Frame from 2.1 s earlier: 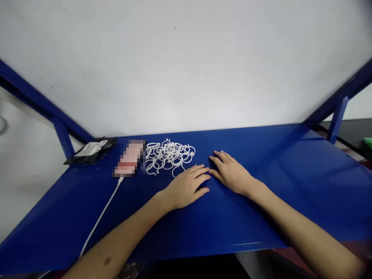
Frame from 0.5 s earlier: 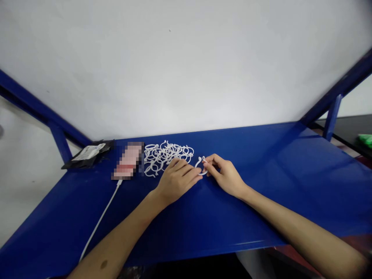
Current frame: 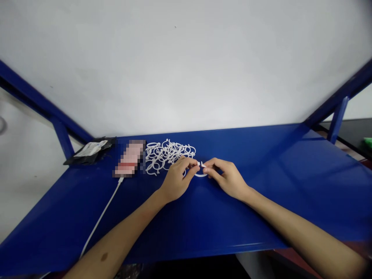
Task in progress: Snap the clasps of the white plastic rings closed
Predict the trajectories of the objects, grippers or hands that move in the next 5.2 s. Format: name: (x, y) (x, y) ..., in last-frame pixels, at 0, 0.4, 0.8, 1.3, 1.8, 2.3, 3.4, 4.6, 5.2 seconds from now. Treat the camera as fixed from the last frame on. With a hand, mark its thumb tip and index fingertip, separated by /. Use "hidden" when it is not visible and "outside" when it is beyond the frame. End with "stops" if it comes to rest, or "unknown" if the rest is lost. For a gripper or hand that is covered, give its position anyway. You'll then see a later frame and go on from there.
white plastic ring: (201, 170) (201, 175) (201, 179) (202, 179) (214, 164) hidden (224, 161) stops
white plastic ring: hidden hidden hidden hidden hidden hidden (202, 176) (220, 160) hidden
left hand: (197, 166)/(197, 168) (198, 171)/(197, 176) (199, 173)/(197, 182) (200, 175)/(196, 184) (188, 159)/(188, 154) (188, 160)/(190, 160) (198, 170)/(197, 179) (187, 159)/(187, 161) (203, 174)/(203, 172)
right hand: (204, 169)/(202, 170) (205, 173)/(204, 176) (204, 177)/(204, 182) (203, 178)/(207, 185) (214, 160)/(213, 161) (215, 157)/(213, 151) (203, 175)/(206, 178) (221, 154)/(218, 153) (207, 164)/(208, 166)

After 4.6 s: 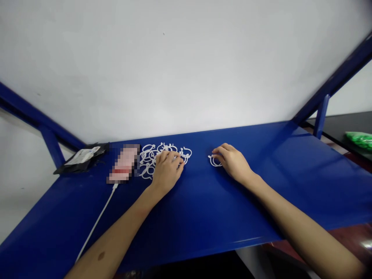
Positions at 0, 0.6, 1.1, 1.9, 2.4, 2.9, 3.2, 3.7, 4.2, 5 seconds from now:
white plastic ring: hidden (202, 164) (201, 165) (204, 171) (203, 166) (199, 167) (196, 173) (194, 176) (204, 169) (217, 159)
white plastic ring: hidden hidden (186, 184) (186, 186) (186, 186) (186, 186) (186, 186) (186, 186) (192, 190) (194, 171)
left hand: (183, 161)/(183, 163) (199, 175)/(199, 173) (197, 172)/(195, 167) (188, 164)/(188, 165) (178, 173)/(191, 159) (192, 171)/(193, 162) (192, 168)/(193, 173) (194, 172)/(193, 177) (194, 183)/(195, 184) (194, 168)/(195, 167)
right hand: (216, 154)/(213, 153) (203, 165)/(203, 167) (204, 162)/(202, 162) (203, 165)/(202, 167) (205, 161)/(203, 163) (202, 164)/(201, 166) (198, 172)/(200, 177) (200, 176)/(196, 178) (217, 152)/(217, 147) (200, 169)/(200, 172)

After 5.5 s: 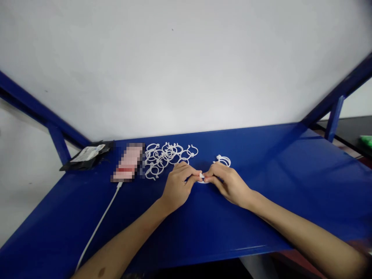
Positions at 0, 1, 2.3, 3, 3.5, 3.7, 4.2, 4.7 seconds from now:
white plastic ring: (202, 177) (195, 174) hidden hidden hidden hidden hidden hidden
white plastic ring: hidden hidden (203, 167) (207, 172) (202, 179) (204, 186) (222, 160) hidden
left hand: (199, 172)/(201, 178) (199, 169)/(194, 171) (196, 172)/(193, 177) (184, 162)/(188, 161) (198, 169)/(198, 172) (200, 174)/(201, 176) (195, 160)/(195, 156) (197, 156)/(195, 157)
right hand: (207, 176)/(205, 182) (198, 185)/(201, 178) (207, 166)/(205, 163) (209, 163)/(205, 163) (204, 174)/(202, 174) (205, 178)/(203, 182) (221, 154)/(217, 153) (218, 156)/(215, 154)

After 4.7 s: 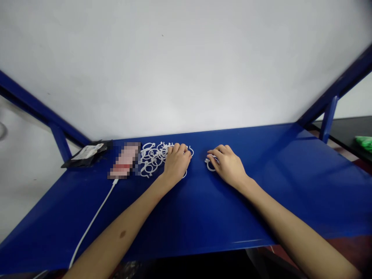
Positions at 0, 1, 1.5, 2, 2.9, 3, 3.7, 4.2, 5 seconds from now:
white plastic ring: hidden (194, 175) (194, 179) (214, 156) hidden hidden hidden hidden hidden
white plastic ring: hidden hidden hidden (180, 172) (192, 182) (191, 185) (204, 163) (213, 148) (213, 148)
white plastic ring: hidden hidden hidden hidden hidden hidden (184, 168) (195, 174) (207, 159)
left hand: (191, 155)/(189, 157) (190, 166)/(189, 165) (191, 168)/(188, 170) (181, 168)/(180, 167) (191, 170)/(187, 171) (191, 172)/(186, 170) (186, 174)/(184, 175) (193, 172)/(184, 168) (185, 161)/(185, 153)
right hand: (209, 155)/(207, 154) (196, 171)/(194, 169) (195, 174)/(192, 176) (216, 150)/(213, 149) (193, 176)/(196, 181) (193, 179)/(193, 184) (211, 151)/(209, 148) (196, 167)/(196, 165) (208, 154)/(205, 154)

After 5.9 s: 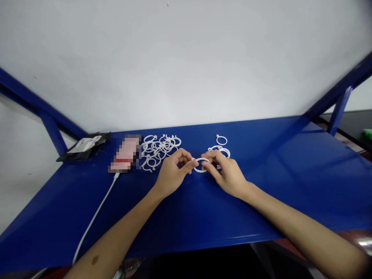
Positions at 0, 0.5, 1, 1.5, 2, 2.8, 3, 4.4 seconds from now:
white plastic ring: (201, 165) (204, 175) (221, 150) hidden hidden hidden hidden hidden
white plastic ring: hidden hidden hidden (197, 154) (203, 169) (202, 176) (203, 171) hidden
white plastic ring: hidden hidden hidden (184, 142) (184, 142) (184, 142) (184, 142) (203, 174)
left hand: (198, 160)/(191, 163) (197, 165)/(193, 163) (174, 148)/(172, 146) (197, 163)/(197, 165) (199, 160)/(191, 163) (198, 163)/(192, 168) (197, 161)/(193, 158) (200, 162)/(194, 171)
right hand: (204, 163)/(201, 158) (203, 169)/(199, 170) (220, 144)/(215, 140) (204, 160)/(202, 153) (203, 162)/(200, 161) (201, 170)/(199, 173) (202, 165)/(199, 167) (203, 168)/(202, 171)

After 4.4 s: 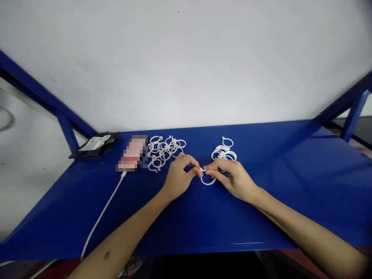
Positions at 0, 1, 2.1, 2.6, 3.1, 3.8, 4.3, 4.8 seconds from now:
white plastic ring: (208, 177) (205, 160) stops
white plastic ring: hidden (204, 156) (220, 154) hidden hidden hidden hidden hidden
white plastic ring: hidden hidden hidden (196, 160) (200, 165) (208, 164) (218, 154) (215, 154)
left hand: (205, 164)/(198, 174) (200, 162)/(202, 165) (184, 156)/(179, 153) (201, 163)/(197, 168) (203, 169)/(194, 162) (192, 156)/(189, 159) (188, 159)/(188, 161) (185, 156)/(188, 151)
right hand: (208, 171)/(207, 174) (214, 156)/(211, 148) (220, 152)/(216, 151) (210, 160)/(208, 155) (210, 163)/(205, 159) (216, 159)/(211, 157) (223, 149)/(222, 150) (221, 150)/(218, 148)

